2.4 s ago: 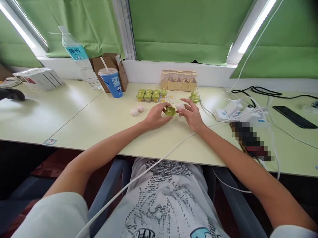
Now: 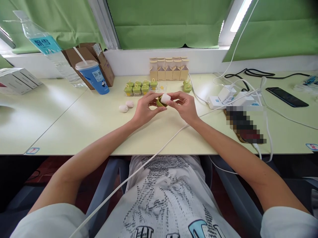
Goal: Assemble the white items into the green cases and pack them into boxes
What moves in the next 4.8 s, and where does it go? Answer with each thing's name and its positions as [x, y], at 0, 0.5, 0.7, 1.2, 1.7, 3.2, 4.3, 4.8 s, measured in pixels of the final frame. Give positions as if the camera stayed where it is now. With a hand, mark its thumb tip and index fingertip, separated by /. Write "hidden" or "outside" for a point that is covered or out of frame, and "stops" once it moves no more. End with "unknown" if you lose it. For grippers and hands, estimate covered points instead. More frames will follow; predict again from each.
white egg-shaped sponge: [165, 99] [164, 98] [163, 101] [162, 101] [162, 102] [165, 100] [166, 106] [165, 106]
green case lid with loop: [160, 102] [163, 104] [166, 103] [164, 106] [163, 105] [164, 97] [166, 108] [168, 109]
left hand: [168, 109]/[165, 96] [168, 108]/[161, 97] [167, 103]/[162, 98] [167, 105]/[163, 99] [170, 108]/[165, 99] [170, 106]/[162, 99] [164, 105]/[161, 99] [165, 106]/[158, 99]
right hand: [164, 101]/[167, 96] [163, 105]/[164, 96] [162, 106]/[164, 97] [163, 107]/[168, 102] [162, 107]/[169, 103] [169, 94]/[165, 92] [162, 111]/[159, 102] [160, 110]/[157, 102]

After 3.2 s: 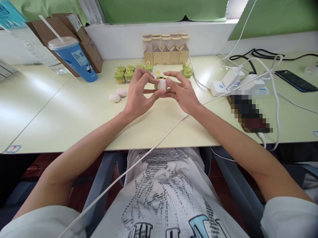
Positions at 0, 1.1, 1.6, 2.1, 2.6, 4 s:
white egg-shaped sponge: [161, 85] [163, 93] [161, 94] [164, 89] [164, 85] hidden
green case lid with loop: [160, 81] [163, 96] [165, 97] [164, 91] stops
left hand: [167, 93]/[158, 85] [160, 92]/[156, 84] [161, 93]/[153, 85] [159, 91]/[153, 81] [159, 87]/[156, 81] [159, 98]/[159, 81]
right hand: [166, 77]/[161, 76] [157, 99]/[154, 89] [156, 98]/[152, 89] [158, 99]/[154, 83] [161, 89]/[157, 75] [158, 93]/[164, 83]

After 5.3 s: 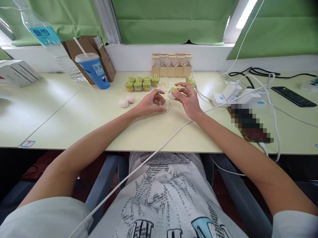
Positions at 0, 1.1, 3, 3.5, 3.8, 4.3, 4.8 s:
white egg-shaped sponge: [171, 96] [168, 104] hidden hidden hidden hidden hidden
green case lid with loop: [173, 91] [169, 98] [156, 82] [156, 81] [157, 83] stops
clear plastic case base: [165, 105] [166, 105] hidden [156, 88] [157, 89] stops
green case lid with loop: [192, 85] [192, 85] [192, 85] [192, 85] [192, 85] [192, 85] [185, 80]
left hand: [166, 111]/[164, 95] [169, 112]/[166, 97] [155, 94]/[156, 94] [139, 83]/[134, 80] [140, 83]/[135, 79] [138, 82]/[136, 77] [138, 80]/[132, 73]
right hand: [173, 89]/[176, 86] [164, 100]/[165, 97] [153, 76]/[159, 77] [151, 88]/[152, 77] [149, 86]/[153, 75] [185, 73]/[186, 70] [183, 87]/[181, 72]

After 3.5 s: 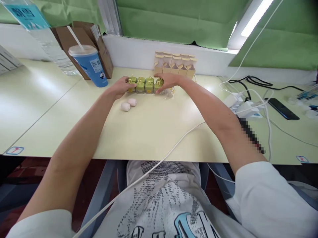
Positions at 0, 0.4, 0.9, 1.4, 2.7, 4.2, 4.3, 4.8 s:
pinkish-white egg-shaped sponge: [132, 102] [132, 102] [132, 102] [132, 102] [170, 103] [172, 107] stops
green case lid with loop: [196, 93] [196, 93] [196, 93] [190, 88] [190, 110] [196, 120] stops
left hand: [141, 85]/[135, 80] [142, 85]/[136, 79] [140, 83]/[137, 77] [141, 82]/[133, 73] [172, 110]/[172, 99] [172, 113]/[174, 102] stops
right hand: [153, 91]/[154, 79] [152, 89]/[155, 77] [188, 78]/[189, 74] [185, 92]/[184, 76] [174, 110]/[174, 96] [171, 116]/[169, 97] [172, 116]/[170, 96] [173, 117]/[170, 99]

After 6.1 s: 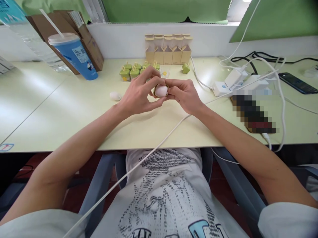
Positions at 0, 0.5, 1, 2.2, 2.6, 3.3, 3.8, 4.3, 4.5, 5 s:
pinkish-white egg-shaped sponge: [161, 91] [162, 90] [163, 87] [166, 87] [168, 92] [175, 88] [168, 95] [166, 90] [169, 88] hidden
green case lid with loop: [159, 92] [162, 89] [166, 87] [163, 85] [163, 89] [169, 90] [164, 91] [162, 86] [164, 84] [161, 93]
left hand: [167, 99]/[165, 86] [166, 97]/[166, 85] [167, 100]/[168, 83] [165, 97]/[164, 80] [163, 97]/[162, 86] [165, 96]/[162, 90] [162, 85]/[155, 89] [156, 79]/[152, 86] [161, 94]/[161, 74] [164, 100]/[163, 86]
right hand: [162, 85]/[157, 86] [163, 79]/[156, 79] [163, 78]/[157, 82] [169, 77]/[164, 81] [164, 80]/[166, 86] [173, 65]/[166, 84] [163, 79]/[162, 85] [163, 79]/[162, 87] [167, 73]/[163, 87] [154, 101]/[154, 81]

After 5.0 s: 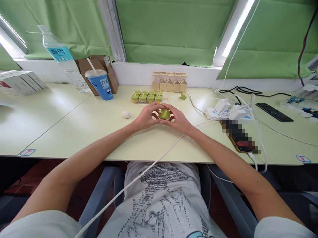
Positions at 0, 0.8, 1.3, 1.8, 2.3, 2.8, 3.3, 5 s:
green case lid with loop: [164, 114] [166, 97] [162, 106] [161, 112] [162, 114] [162, 115] [171, 88] [164, 95]
clear plastic case base: [167, 99] [167, 99] [156, 115] [160, 118] [161, 118] [167, 102] [171, 92] [164, 100]
green case lid with loop: [183, 96] [183, 96] [183, 96] [183, 96] [183, 96] [183, 96] hidden [174, 88]
left hand: [166, 120]/[166, 109] [156, 114]/[159, 111] [161, 119]/[159, 105] [165, 124]/[162, 107] [165, 124]/[161, 107] [165, 124]/[161, 106] [163, 122]/[161, 108] [141, 114]/[139, 110]
right hand: [159, 121]/[159, 106] [163, 99]/[167, 96] [158, 111]/[165, 106] [160, 117]/[162, 109] [160, 118]/[159, 112] [161, 121]/[161, 117] [167, 90]/[170, 88] [171, 96]/[172, 87]

